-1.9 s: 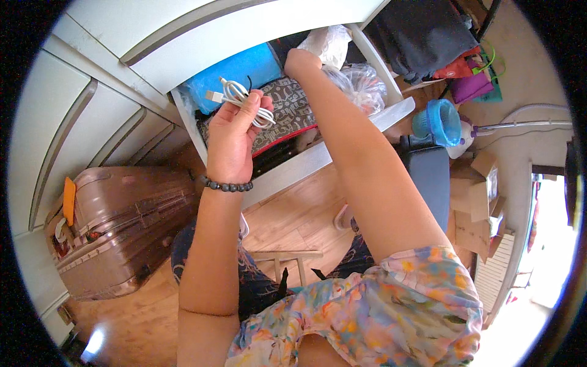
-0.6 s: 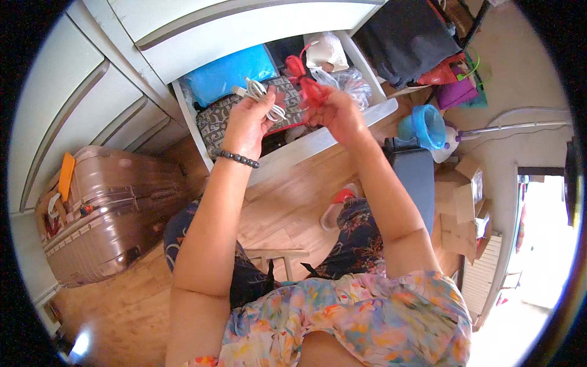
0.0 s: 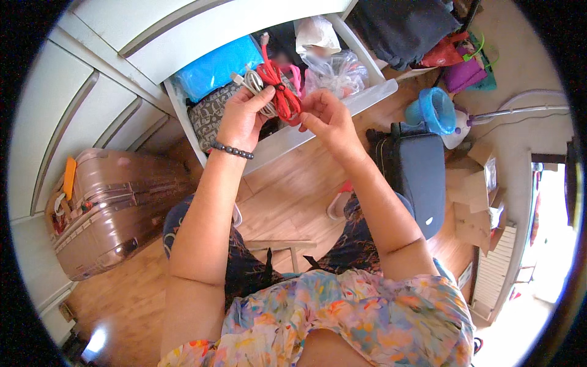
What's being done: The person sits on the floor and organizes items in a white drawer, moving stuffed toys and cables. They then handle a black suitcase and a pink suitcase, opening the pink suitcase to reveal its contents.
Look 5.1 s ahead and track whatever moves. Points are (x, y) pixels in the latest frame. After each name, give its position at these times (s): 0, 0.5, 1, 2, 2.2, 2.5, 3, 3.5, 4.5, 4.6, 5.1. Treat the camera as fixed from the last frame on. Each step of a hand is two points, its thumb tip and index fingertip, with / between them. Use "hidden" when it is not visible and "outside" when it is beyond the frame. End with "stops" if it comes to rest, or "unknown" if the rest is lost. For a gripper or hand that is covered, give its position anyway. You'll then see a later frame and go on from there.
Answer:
coiled white cable: (256, 88) (253, 87) (259, 89) (266, 91) (267, 91) (266, 99) (215, 87) stops
coiled red cable: (280, 89) (283, 92) (284, 94) (293, 97) (294, 97) (290, 102) (236, 84) (226, 83) (233, 81) stops
left hand: (272, 87)/(275, 78) (271, 87)/(273, 78) (280, 93)/(278, 81) (285, 106)/(283, 92) (286, 107)/(285, 93) (285, 101)/(287, 91) (227, 77)/(230, 72) stops
right hand: (302, 114)/(303, 105) (299, 109)/(293, 105) (297, 111)/(294, 106) (309, 100)/(310, 89) (310, 99)/(309, 89) (295, 109)/(293, 96) (285, 53)/(282, 48) (283, 51)/(282, 48) (276, 53)/(268, 42) (278, 47)/(275, 41) (304, 34)/(304, 38)

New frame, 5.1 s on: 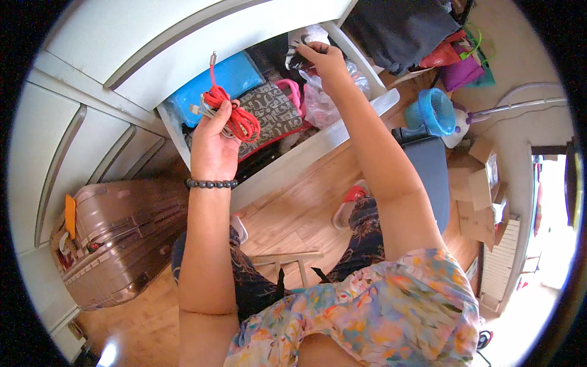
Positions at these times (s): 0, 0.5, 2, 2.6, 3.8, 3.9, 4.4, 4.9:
coiled white cable: (208, 112) (219, 108) (198, 103) (233, 108) hidden hidden hidden hidden
coiled red cable: (232, 113) (241, 110) (224, 104) (252, 113) (268, 76) stops
coiled black cable: (301, 58) (316, 76) (311, 122) hidden hidden hidden hidden hidden
white plastic packet: (307, 39) (307, 39) (307, 39) (307, 39) (307, 39) (300, 44) (300, 47) (280, 53)
left hand: (224, 103)/(223, 97) (232, 101)/(234, 94) (212, 94)/(212, 88) (245, 104)/(252, 99) (249, 104)/(259, 99) (248, 104)/(259, 100) (247, 101)/(258, 98) (246, 102)/(256, 96)
right hand: (301, 47)/(301, 51) (329, 83)/(323, 71) (306, 123)/(312, 120) (253, 127)/(255, 99) (283, 60)/(281, 49) (295, 58)/(298, 44) (301, 69)/(307, 55) (288, 74)/(292, 55)

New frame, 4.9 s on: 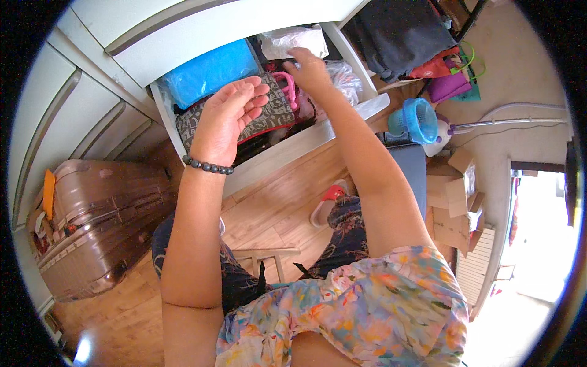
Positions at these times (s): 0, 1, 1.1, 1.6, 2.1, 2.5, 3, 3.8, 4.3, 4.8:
clear plastic bag of items: (339, 86) (335, 88) (334, 86) (325, 94) (323, 93) (293, 37) stops
white drawer with bags: (287, 149) (287, 149) (287, 149) (287, 149) (287, 149) (287, 149) (281, 119) (254, 71) (249, 74) (247, 68)
left hand: (250, 85)/(259, 82) (256, 86)/(266, 85) (253, 85)/(263, 84) (250, 83)/(262, 81) (244, 81)/(256, 79) (232, 80)/(244, 78) (222, 81)/(233, 78) (197, 80)/(211, 73) (173, 76)/(187, 68) (176, 76)/(193, 68)
right hand: (286, 67)/(292, 50) (304, 100)/(312, 92) (306, 98)/(316, 94) (330, 69)/(327, 65) (330, 71)/(332, 63) (330, 140)/(334, 138) (305, 109)/(297, 110) (297, 54)/(309, 49) (289, 47)/(301, 44) (273, 64)/(273, 61)

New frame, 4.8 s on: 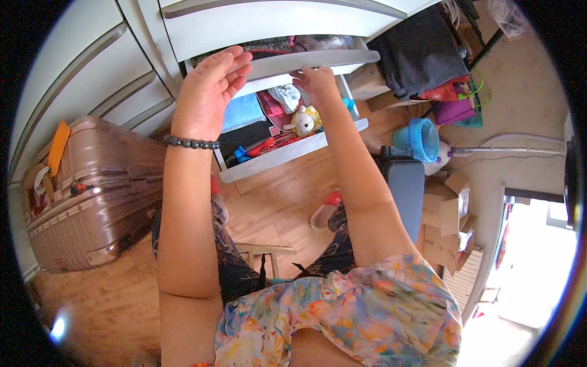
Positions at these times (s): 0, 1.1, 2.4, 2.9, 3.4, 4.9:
white drawer with stuffed toys: (295, 150) (295, 150) (295, 150) (295, 150) (295, 150) (295, 132)
small pale cloth: (285, 96) (304, 91) (339, 113) (346, 112) hidden hidden
left hand: (228, 54)/(240, 52) (236, 59)/(246, 57) (244, 58)/(255, 56) (237, 60)/(248, 58) (237, 66)/(248, 68) (292, 111)/(292, 108)
right hand: (302, 65)/(301, 63) (307, 94)/(307, 94) (326, 124)/(331, 124) (301, 113)/(322, 90) (292, 86)/(311, 66) (291, 127)/(289, 122)

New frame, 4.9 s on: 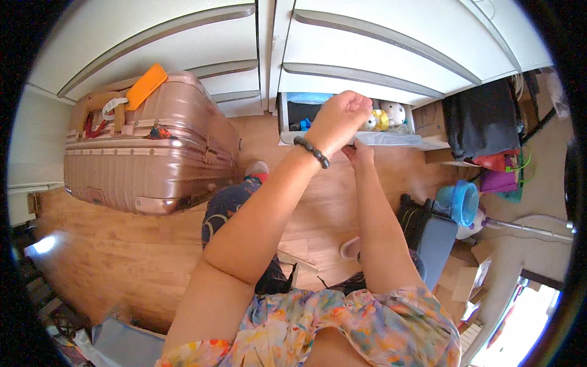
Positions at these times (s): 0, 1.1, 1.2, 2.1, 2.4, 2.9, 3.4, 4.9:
white drawer with stuffed toys: (362, 139) (365, 97) stops
black suitcase: (428, 240) (428, 240) (428, 240) (428, 240) (419, 259) (413, 246) (418, 237) (422, 218)
left hand: (376, 106)/(374, 106) (315, 56)/(319, 53) (313, 56)/(317, 52) (275, 109)/(279, 104) (271, 136)/(270, 129) (278, 141)/(277, 135) (294, 156)/(296, 150) (302, 132)/(308, 128)
right hand: (358, 137)/(357, 133) (360, 144)/(359, 141) (357, 152)/(355, 149) (378, 305)/(377, 305) (386, 298)/(381, 297) (386, 289)/(376, 284) (379, 258)/(368, 251) (442, 246)/(440, 242)

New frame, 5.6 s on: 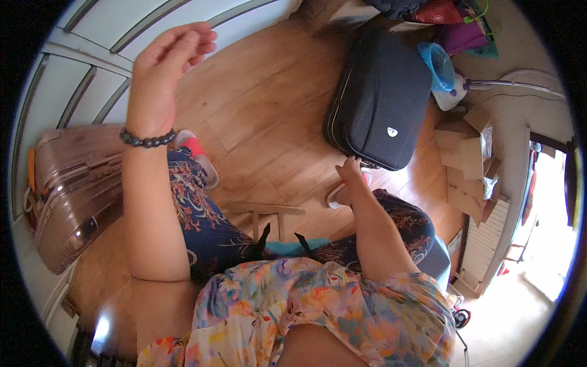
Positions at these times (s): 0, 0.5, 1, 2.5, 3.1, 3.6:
black suitcase: (382, 101) (375, 95) (331, 112) (277, 84) (274, 76) (258, 77)
left hand: (185, 40)/(196, 33) (140, 48)/(154, 38) (141, 44)/(156, 32) (157, 58)/(168, 50) (148, 42)/(161, 33) (160, 66)/(170, 60)
right hand: (336, 168)/(349, 159) (348, 166)/(353, 152) (256, 172)/(261, 166) (307, 117)/(320, 129) (295, 115)/(298, 122) (289, 108)/(284, 117)

